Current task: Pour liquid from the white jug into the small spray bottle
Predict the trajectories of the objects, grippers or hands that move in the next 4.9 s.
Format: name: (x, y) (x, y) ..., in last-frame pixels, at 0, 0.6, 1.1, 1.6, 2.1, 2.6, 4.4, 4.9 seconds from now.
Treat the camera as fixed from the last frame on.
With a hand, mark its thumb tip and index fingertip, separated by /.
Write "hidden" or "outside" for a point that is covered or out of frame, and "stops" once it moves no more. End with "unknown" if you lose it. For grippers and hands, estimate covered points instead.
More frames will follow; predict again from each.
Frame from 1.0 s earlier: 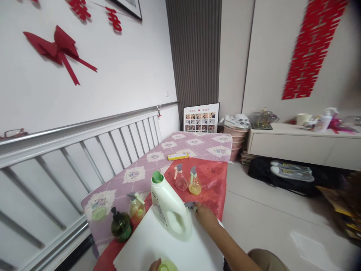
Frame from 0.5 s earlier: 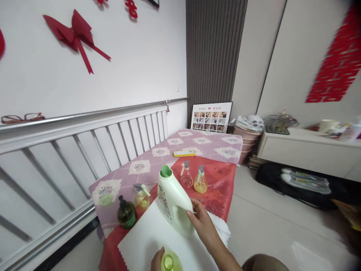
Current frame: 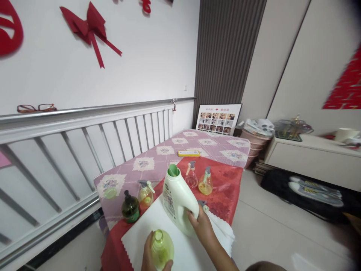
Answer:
white detergent jug: (180, 201) (181, 201) (181, 202) (179, 202) (187, 209) (191, 220) (204, 224) (205, 223)
small yellow-green ribbed bottle: (162, 249) (157, 232) (155, 228) (156, 227) (156, 227) (158, 228) stops
left hand: (163, 256)/(150, 232) (158, 243)/(146, 219) (157, 237)/(145, 219) (156, 236)/(146, 218) (157, 237)/(145, 217) (159, 240)/(147, 219) (158, 240)/(150, 218) (158, 240)/(150, 218)
right hand: (188, 210)/(188, 204) (189, 209)/(189, 206) (189, 209)/(189, 204) (184, 205)/(186, 200) (192, 200)/(194, 200) (197, 210)/(198, 212) (191, 208)/(201, 198) (194, 212)/(203, 207)

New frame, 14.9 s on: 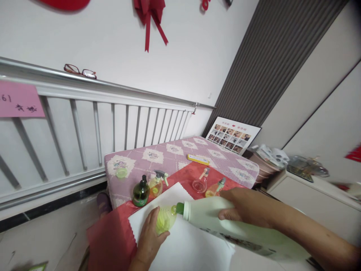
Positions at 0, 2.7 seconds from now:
white detergent jug: (236, 229) (200, 207)
right hand: (223, 214)/(225, 210) (242, 239)/(227, 241)

